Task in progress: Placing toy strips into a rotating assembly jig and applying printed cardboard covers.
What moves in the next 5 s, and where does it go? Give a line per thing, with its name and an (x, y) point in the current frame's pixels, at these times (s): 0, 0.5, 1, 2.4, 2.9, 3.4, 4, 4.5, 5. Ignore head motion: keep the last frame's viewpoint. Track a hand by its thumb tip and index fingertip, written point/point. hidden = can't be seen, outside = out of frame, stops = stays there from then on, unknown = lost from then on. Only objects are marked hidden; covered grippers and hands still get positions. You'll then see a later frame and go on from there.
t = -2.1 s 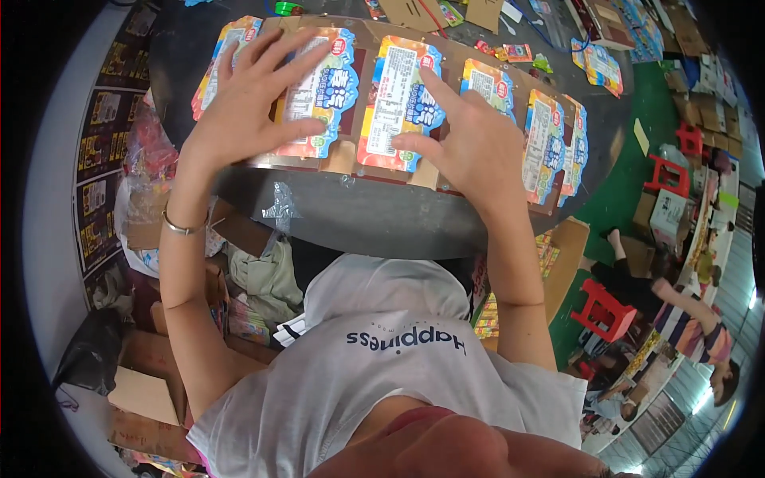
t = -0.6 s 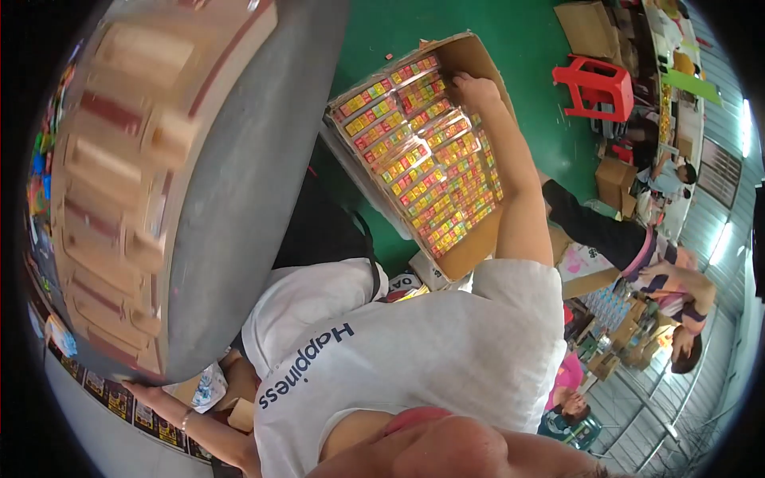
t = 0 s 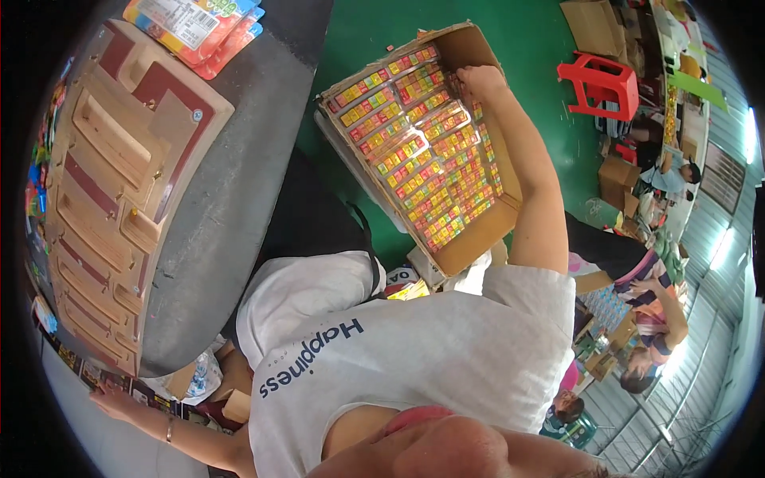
round black turntable with wooden jigs: (114, 179) (121, 190) (80, 208) stops
colorful blister strip: hidden hidden (475, 123) (95, 167) stops
colorful blister strip: hidden hidden hidden (90, 320) (107, 317) (81, 302) stops
colorful blister strip: hidden hidden hidden (92, 334) (116, 350) (109, 348) (93, 345) stops
colorful blister strip: hidden hidden hidden hidden (116, 362) (115, 369) (144, 402) (246, 255) (416, 157)
left hand: (94, 386)/(96, 382) (96, 394)/(85, 372) (369, 307)/(348, 223) (86, 338)/(82, 302) (112, 357)/(101, 329) (112, 364)/(100, 345) (134, 413)/(120, 386) (232, 339)/(236, 278) (263, 290)/(275, 276)
right hand: (471, 85)/(466, 78) (466, 88)/(460, 81) (498, 128)/(480, 102) (71, 248)/(85, 241) (90, 318)/(103, 304) (94, 343)/(104, 322) (99, 353)/(96, 331) (309, 246)/(300, 236) (439, 146)/(432, 144)

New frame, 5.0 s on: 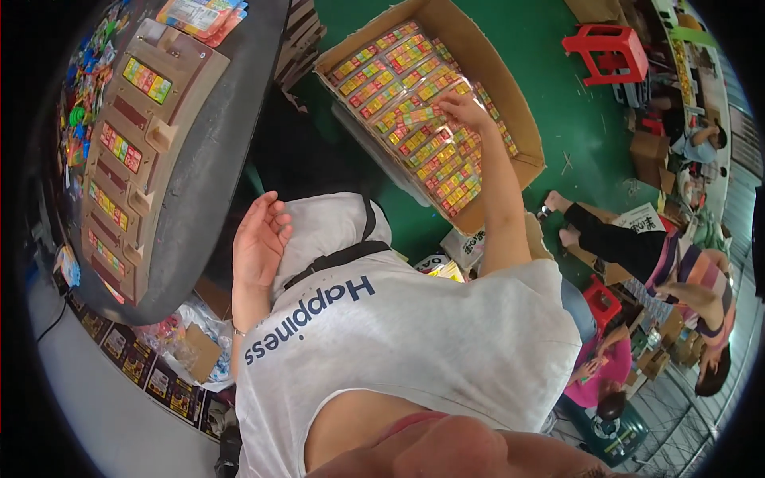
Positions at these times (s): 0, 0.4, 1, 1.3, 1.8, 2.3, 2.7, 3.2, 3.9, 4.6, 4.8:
round black turntable with wooden jigs: (126, 143) (126, 143) (126, 143) (126, 143) (126, 143) (126, 143) (126, 143) (126, 143) (126, 143) (181, 122) (159, 139)
colorful blister strip: (423, 116) (402, 113) hidden hidden hidden hidden hidden hidden hidden hidden hidden
printed cardboard cover: hidden hidden (213, 3) outside (155, 64) (147, 75) stops
printed cardboard cover: hidden hidden (110, 266) (112, 261) (113, 176) (125, 138) stops
printed cardboard cover: hidden hidden hidden hidden (102, 56) (102, 56) (208, 3) outside (146, 163) (145, 193) (145, 193)
printed cardboard cover: hidden hidden hidden hidden (87, 278) (87, 278) (115, 277) (99, 299) (134, 219) (125, 245) (125, 245)
left hand: (262, 202)/(276, 193) (260, 204)/(273, 194) (110, 275)/(103, 280) (111, 268)/(103, 278) (104, 184)/(82, 177) (146, 146)/(105, 138) (106, 272)/(104, 277) (87, 290)/(77, 290) (131, 251)/(96, 232) (192, 298)/(188, 283) (159, 306)/(161, 286)
right hand: (442, 102)/(436, 102) (415, 98)/(419, 91) outside (223, 1)/outside (174, 36)/(156, 21) (181, 80)/(146, 47) outside unknown

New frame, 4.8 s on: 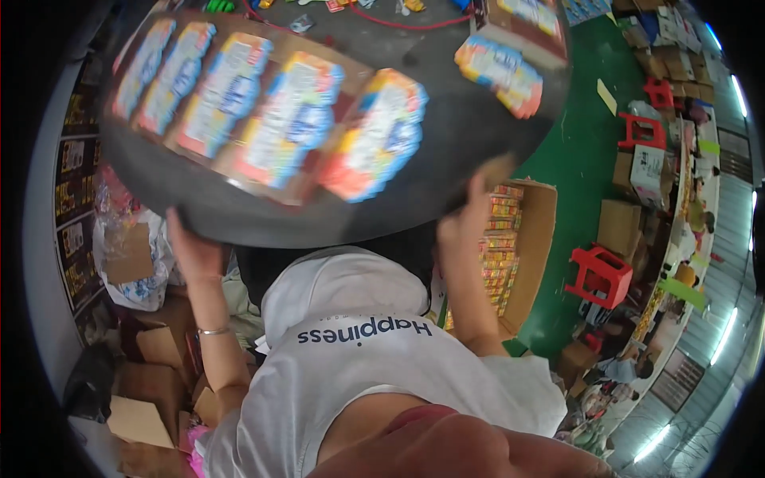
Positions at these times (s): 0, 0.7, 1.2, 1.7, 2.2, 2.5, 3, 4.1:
round black turntable with wooden jigs: (329, 72) (352, 65) (358, 65) stops
sealed printed blister pack: hidden (474, 105) (474, 105) (444, 80) (287, 93) (354, 49) (536, 160) (609, 155)
sealed printed blister pack: hidden (397, 95) (397, 95) (208, 36) (218, 81) (173, 86) (527, 157) (606, 156)
sealed printed blister pack: hidden (303, 93) (303, 93) (303, 93) (312, 72) (352, 49) (527, 156) (608, 155)
sealed printed blister pack: hidden (240, 100) (240, 100) (240, 100) (214, 89) (170, 87) (527, 156) (606, 156)
left hand: (187, 211)/(202, 192) (108, 142)/(123, 137) (388, 158)/(375, 96) (222, 103)/(214, 52) (241, 143)/(223, 101) (160, 134)/(161, 101) (475, 184)/(486, 149) (212, 137)/(202, 96)
right hand: (471, 176)/(471, 167) (488, 184)/(490, 172) (506, 129)/(511, 128) (489, 72)/(471, 77) (327, 149)/(285, 116) (371, 89)/(355, 48) (569, 155)/(568, 129) (622, 162)/(618, 162)

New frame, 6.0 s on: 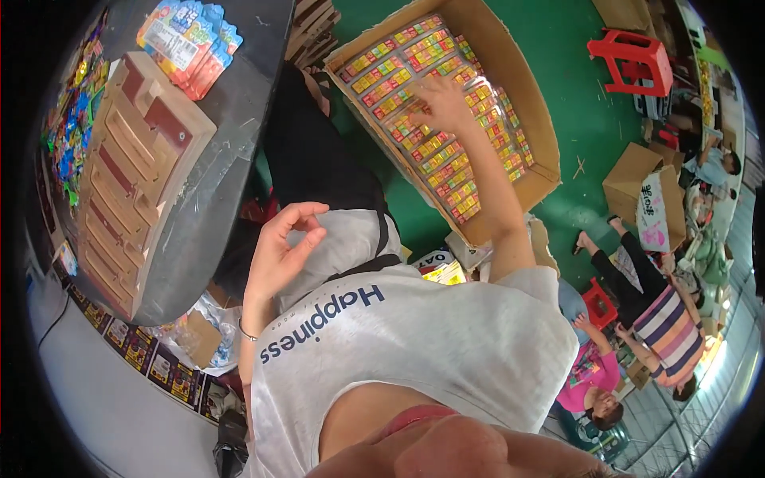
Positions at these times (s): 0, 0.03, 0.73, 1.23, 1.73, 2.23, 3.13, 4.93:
colorful blister strip: hidden hidden (409, 111) (256, 192) (131, 138) (90, 178) (90, 178) hidden
colorful blister strip: hidden hidden hidden hidden (107, 227) (109, 202) (95, 183) hidden
colorful blister strip: hidden hidden hidden hidden (94, 247) (99, 259) (108, 240) (94, 244)
colorful blister strip: hidden hidden hidden hidden (87, 255) (98, 269) (104, 271) (100, 278)
printed cardboard cover: hidden hidden hidden hidden hidden hidden (93, 140) (128, 133)
printed cardboard cover: hidden hidden hidden hidden hidden hidden (99, 298) (106, 202)
left hand: (324, 233)/(325, 210) (323, 232)/(325, 209) (312, 216)/(319, 190) (269, 192)/(271, 131) (92, 233)/(100, 211) (101, 250)/(100, 222) (97, 256)/(102, 262) (116, 182)/(87, 179)
right hand: (417, 118)/(418, 95) (414, 120)/(410, 96) (422, 121)/(416, 107) (283, 197)/(274, 178) (134, 120)/(150, 110) (98, 198)/(110, 191) (106, 223)/(113, 209) (151, 123)/(132, 88)

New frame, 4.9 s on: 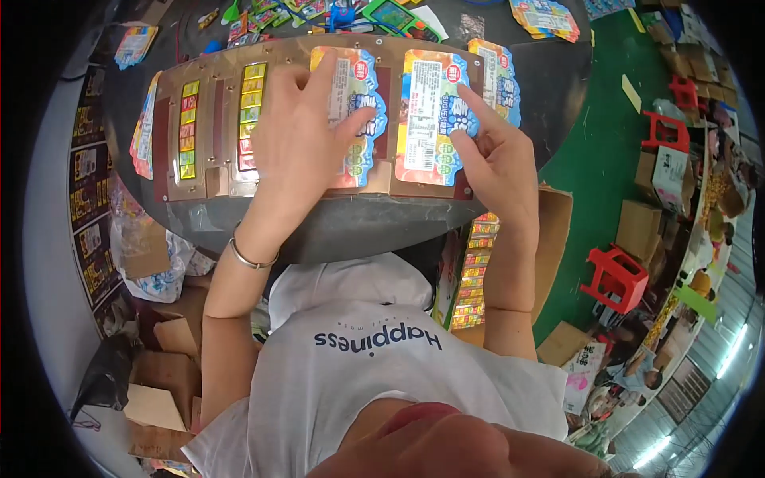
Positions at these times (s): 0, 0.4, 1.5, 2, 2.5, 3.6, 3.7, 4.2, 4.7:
round black turntable with wooden jigs: (347, 78) (347, 78) (347, 78) (347, 78) (299, 95) (254, 67) (244, 68) (336, 81) (336, 81)
printed cardboard cover: (435, 117) (434, 119) (410, 111) (410, 111) (410, 111) hidden hidden hidden hidden
printed cardboard cover: (347, 117) (346, 116) hidden (325, 102) (325, 102) hidden hidden hidden hidden
printed cardboard cover: (496, 86) (496, 86) (333, 127) (299, 107) (233, 128) hidden hidden hidden hidden
printed cardboard cover: (146, 125) (146, 125) (167, 141) (216, 124) (171, 143) hidden hidden hidden hidden
colorful blister strip: hidden hidden hidden hidden hidden hidden hidden (513, 255) (477, 290)
left hand: (358, 110)/(334, 56) (346, 173)/(357, 80) (154, 130)/(140, 93) (208, 158)/(189, 89) (254, 295)/(259, 288) (128, 164)/(139, 158) (120, 162)/(129, 157) (421, 314)/(439, 278) (455, 301)/(466, 276)
right hand: (453, 141)/(465, 91) (433, 148)/(453, 89) (359, 137)/(368, 81) (269, 160)/(288, 94) (570, 94)/(561, 92) (472, 265)/(475, 249) (471, 264)/(473, 251) (504, 261)/(506, 246) (481, 251)/(484, 239)

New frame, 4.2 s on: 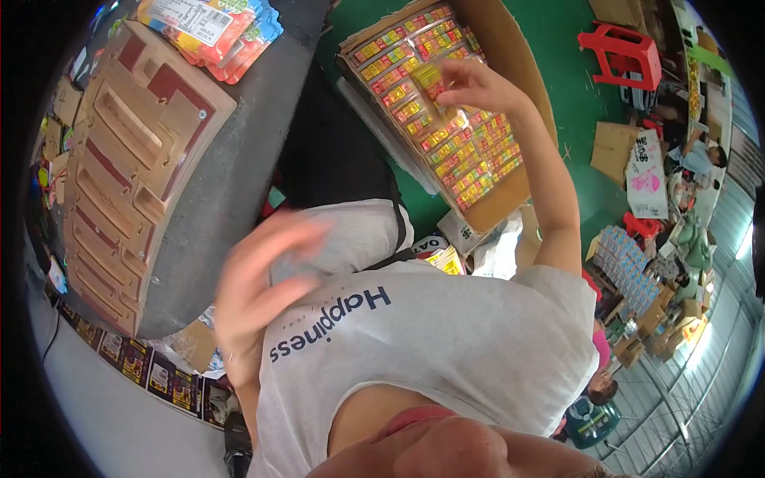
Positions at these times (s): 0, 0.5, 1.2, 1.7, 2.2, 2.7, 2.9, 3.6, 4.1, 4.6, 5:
colorful blister strip: hidden hidden (333, 82) (110, 133) (110, 133) (110, 133) (110, 133) (110, 133) hidden hidden hidden
colorful blister strip: (433, 91) (358, 197) (83, 296) (71, 269) (88, 221) (55, 279) (55, 279) (55, 279) hidden hidden hidden
colorful blister strip: hidden (329, 193) (90, 304) (90, 265) (87, 286) (90, 273) stops
colorful blister strip: hidden hidden (88, 317) (88, 273) (91, 304) (88, 304) (95, 298) stops
printed cardboard cover: hidden hidden hidden hidden hidden hidden hidden (186, 0) (113, 122) (129, 106) (178, 69)
printed cardboard cover: hidden hidden (93, 318) (93, 318) (93, 318) (93, 318) (93, 318) (93, 306) (120, 168) (135, 156) (142, 151)
left hand: (299, 291)/(296, 226) (366, 221)/(366, 172) (89, 297)/(81, 277) (96, 265)/(86, 234) (85, 299)/(80, 275) (74, 304)/(86, 291) (85, 298)/(90, 307) (89, 306)/(81, 318) (89, 207)/(61, 200) (103, 220)/(55, 216) (99, 304)/(95, 305)
right hand: (436, 103)/(425, 85) (418, 109)/(412, 94) (335, 64)/(334, 61) (102, 124)/(112, 100) (87, 191)/(99, 171) (78, 268)/(90, 248) (90, 264)/(87, 244) outside (116, 97)/(106, 71) (149, 123)/(122, 47) (199, 1)/outside

